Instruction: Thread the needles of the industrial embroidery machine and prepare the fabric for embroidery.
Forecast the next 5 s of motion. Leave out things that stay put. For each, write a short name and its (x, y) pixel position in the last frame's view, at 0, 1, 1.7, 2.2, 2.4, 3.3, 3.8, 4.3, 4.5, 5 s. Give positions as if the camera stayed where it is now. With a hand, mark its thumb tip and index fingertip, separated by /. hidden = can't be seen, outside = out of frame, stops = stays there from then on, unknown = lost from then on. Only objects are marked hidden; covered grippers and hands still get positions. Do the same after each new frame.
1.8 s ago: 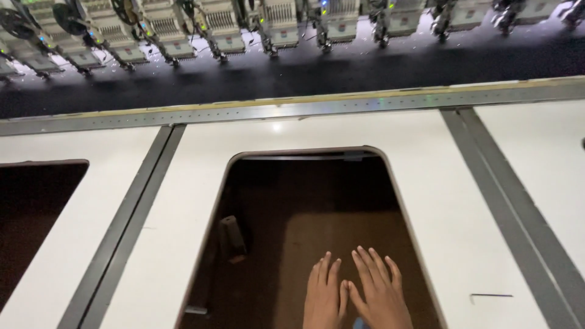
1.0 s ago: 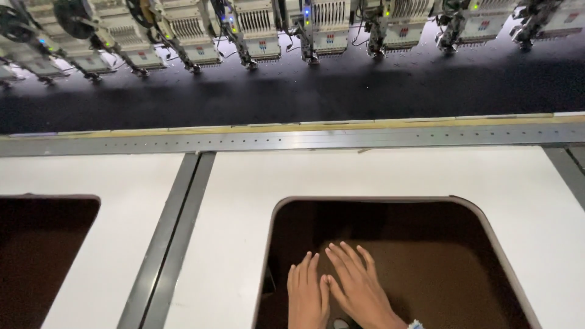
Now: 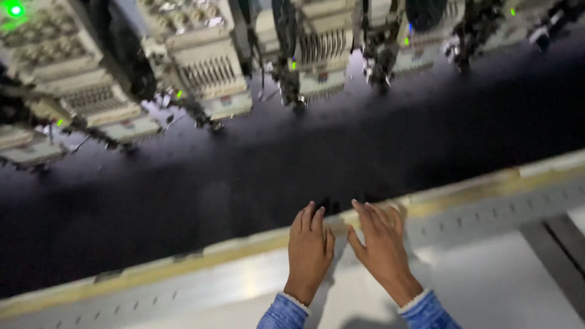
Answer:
thin white embroidery thread: hidden (346, 81) (344, 107) (343, 99) (342, 95) (344, 90) (342, 92) (352, 106) (349, 110) (341, 119)
left hand: (330, 226)/(325, 207) (343, 76)/(344, 77) (343, 107)/(345, 108) (337, 100)/(338, 104) (337, 96)/(339, 98) (338, 101)/(341, 101) (339, 99)/(340, 99) (356, 114)/(353, 121) (364, 147)/(360, 149) (332, 112)/(330, 111)
right hand: (350, 224)/(353, 201) (353, 114)/(349, 111) (337, 117)/(339, 118) (345, 94)/(343, 94) (344, 91)/(342, 89) (343, 78)/(343, 78) (340, 83)/(339, 82) (352, 86)/(348, 83) (354, 106)/(344, 100) (349, 116)/(348, 117)

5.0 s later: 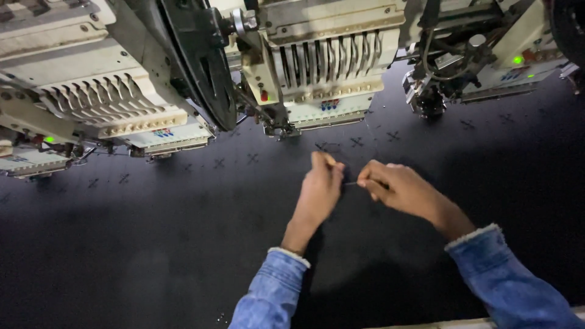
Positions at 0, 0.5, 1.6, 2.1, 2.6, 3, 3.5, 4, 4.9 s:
thin white embroidery thread: (350, 184) (357, 167) (356, 164) (366, 159) (362, 154) (358, 147) (355, 146) (358, 142) (350, 133)
left hand: (336, 168)/(333, 164) (350, 172)/(359, 165) (322, 158)/(325, 155) (357, 180)/(360, 189) (362, 160)/(361, 165) (359, 169)/(359, 167) (351, 146)/(351, 157) (339, 131)/(344, 138) (343, 130)/(345, 137)
right hand: (363, 182)/(363, 180) (363, 168)/(364, 168) (365, 163)/(363, 164) (368, 152)/(366, 148) (387, 230)/(373, 214) (358, 175)/(355, 176) (364, 153)/(362, 150) (365, 138)/(367, 136) (357, 127)/(359, 126)

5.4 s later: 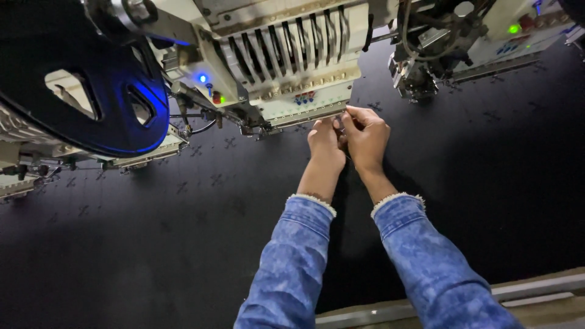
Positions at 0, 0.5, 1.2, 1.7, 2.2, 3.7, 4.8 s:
thin white embroidery thread: (340, 122) (336, 125) (348, 155) (341, 132) hidden hidden hidden
left hand: (332, 120)/(341, 126) (320, 123)/(323, 131) (344, 171)/(351, 170) (335, 142)/(338, 143) (343, 262)/(346, 260) unknown
right hand: (345, 113)/(345, 107) (349, 117)/(348, 107) (351, 119)/(341, 128) (342, 112)/(333, 116) (353, 255)/(346, 227) unknown

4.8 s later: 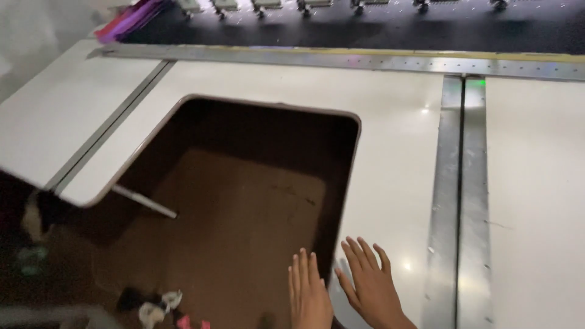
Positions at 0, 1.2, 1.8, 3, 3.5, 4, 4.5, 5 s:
left hand: (321, 285)/(314, 257) (319, 59)/(319, 47) (351, 22)/(350, 14) (354, 29)/(352, 23) (354, 28)/(353, 23) (354, 24)/(354, 22) (351, 21)/(352, 20) (356, 11)/(358, 11)
right hand: (341, 275)/(345, 247) (323, 57)/(332, 49) (361, 16)/(364, 16) (363, 15)/(370, 15) (364, 24)/(369, 21) (360, 15)/(362, 14) stops

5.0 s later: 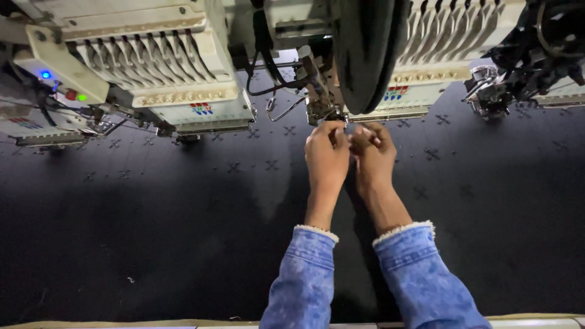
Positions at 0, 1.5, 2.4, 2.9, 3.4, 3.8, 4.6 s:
thin embroidery thread: (348, 131) (361, 177) (348, 138) (349, 150) (353, 155) (354, 163) (361, 156)
left hand: (338, 130)/(341, 125) (343, 193)/(352, 196) (342, 177)/(350, 170) (341, 147)/(340, 142) (350, 175)/(358, 171) (321, 162)/(322, 161) (346, 162)/(348, 164)
right hand: (355, 133)/(359, 126) (362, 174)/(363, 178) (350, 126)/(350, 129) (363, 160)/(356, 151) (360, 145)/(353, 137) (367, 156)/(363, 154) (373, 158)/(374, 152)

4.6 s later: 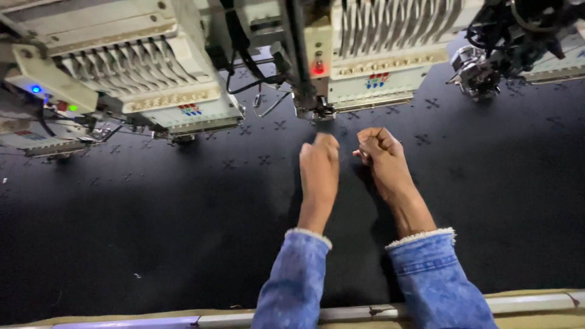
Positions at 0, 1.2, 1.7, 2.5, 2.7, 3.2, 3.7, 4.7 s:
thin embroidery thread: (347, 142) (354, 135) (343, 145) (349, 159) (350, 151) (346, 160) (334, 138) (333, 124)
left hand: (334, 149)/(336, 150) (343, 131)/(344, 131) (331, 136)/(336, 137) (333, 151)/(333, 134) (350, 132)/(344, 125) (344, 160)/(349, 159) (325, 136)/(330, 147) (321, 129)/(322, 129)
right hand: (359, 143)/(359, 137) (365, 136)/(363, 133) (346, 158)/(345, 157) (349, 167)/(357, 167) (347, 175)/(355, 173) (336, 172)/(340, 163) (337, 139)/(335, 135) (349, 121)/(349, 129)

